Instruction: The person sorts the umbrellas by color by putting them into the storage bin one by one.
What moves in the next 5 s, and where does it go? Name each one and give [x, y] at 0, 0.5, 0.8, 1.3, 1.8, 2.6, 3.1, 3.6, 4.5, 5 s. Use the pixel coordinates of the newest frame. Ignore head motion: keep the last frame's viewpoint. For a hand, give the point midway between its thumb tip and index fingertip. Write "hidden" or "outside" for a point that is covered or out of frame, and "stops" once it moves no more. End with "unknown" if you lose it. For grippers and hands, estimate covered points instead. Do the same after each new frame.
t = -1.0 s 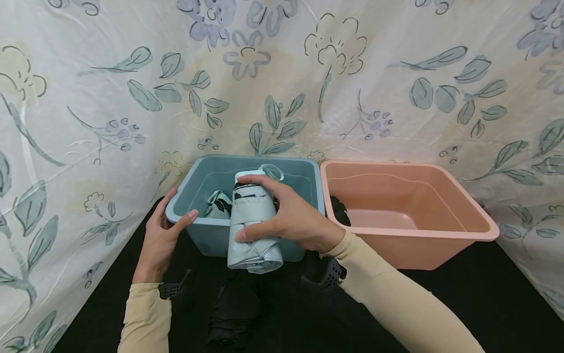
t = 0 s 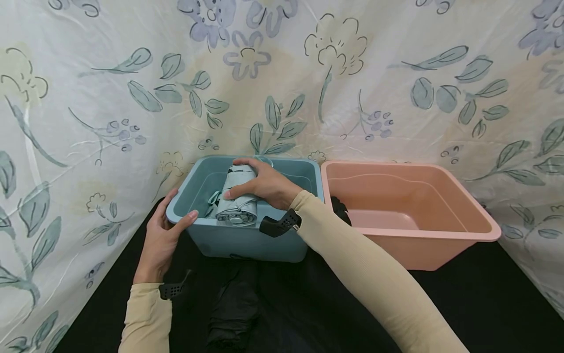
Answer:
light blue folded umbrella: [238, 197] [238, 194] [234, 195] [231, 198] [228, 200] [226, 201] [224, 203] [226, 211] [232, 211] hidden
right hand: [230, 177] [233, 175] [230, 176] [228, 180] [223, 183] [221, 187] [219, 188] [219, 191] [218, 197] [215, 193]

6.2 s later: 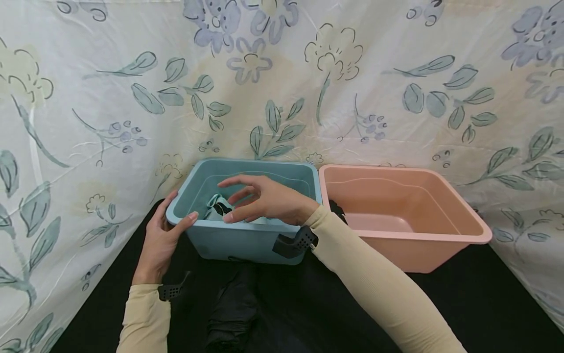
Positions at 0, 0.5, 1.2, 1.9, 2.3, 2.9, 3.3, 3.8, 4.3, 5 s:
black folded umbrella: [234, 310] [234, 310] [234, 310] [234, 310] [234, 310] [234, 310] [235, 306] [236, 305] [244, 306] [262, 302]
right hand: [225, 201] [246, 221] [247, 268] [246, 287] [243, 293] [229, 289] [225, 295] [223, 300] [234, 295] [254, 290]

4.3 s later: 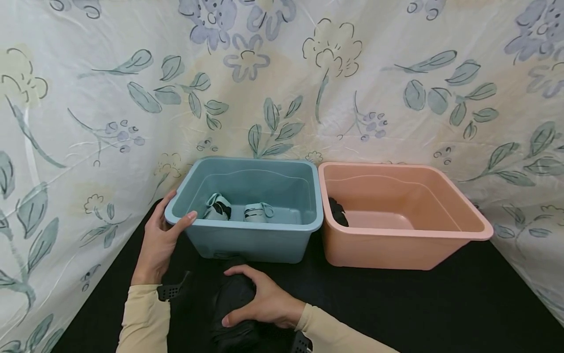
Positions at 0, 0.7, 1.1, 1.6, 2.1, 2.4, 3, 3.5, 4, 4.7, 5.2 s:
black folded umbrella: [236, 309] [252, 306] [262, 302] [288, 291] [317, 268] [336, 247] [360, 219] [370, 198] [370, 196] [368, 205] [364, 209]
right hand: [226, 297] [244, 293] [254, 288] [281, 266] [315, 243] [335, 227] [360, 202] [369, 178] [366, 181] [361, 196] [356, 206]

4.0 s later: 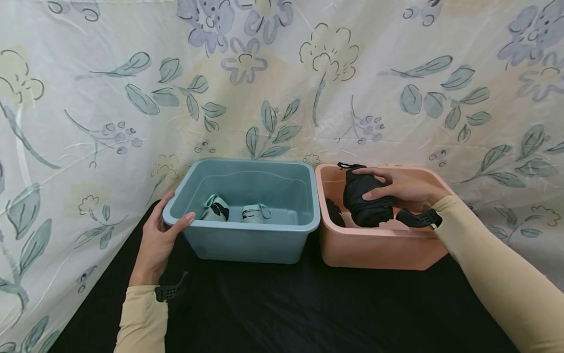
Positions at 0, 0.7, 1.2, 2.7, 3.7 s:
black folded umbrella: [367, 198] [365, 207] [361, 211] [355, 219] [355, 219]
right hand: [362, 183] [358, 198] [352, 208] [359, 197] [395, 203]

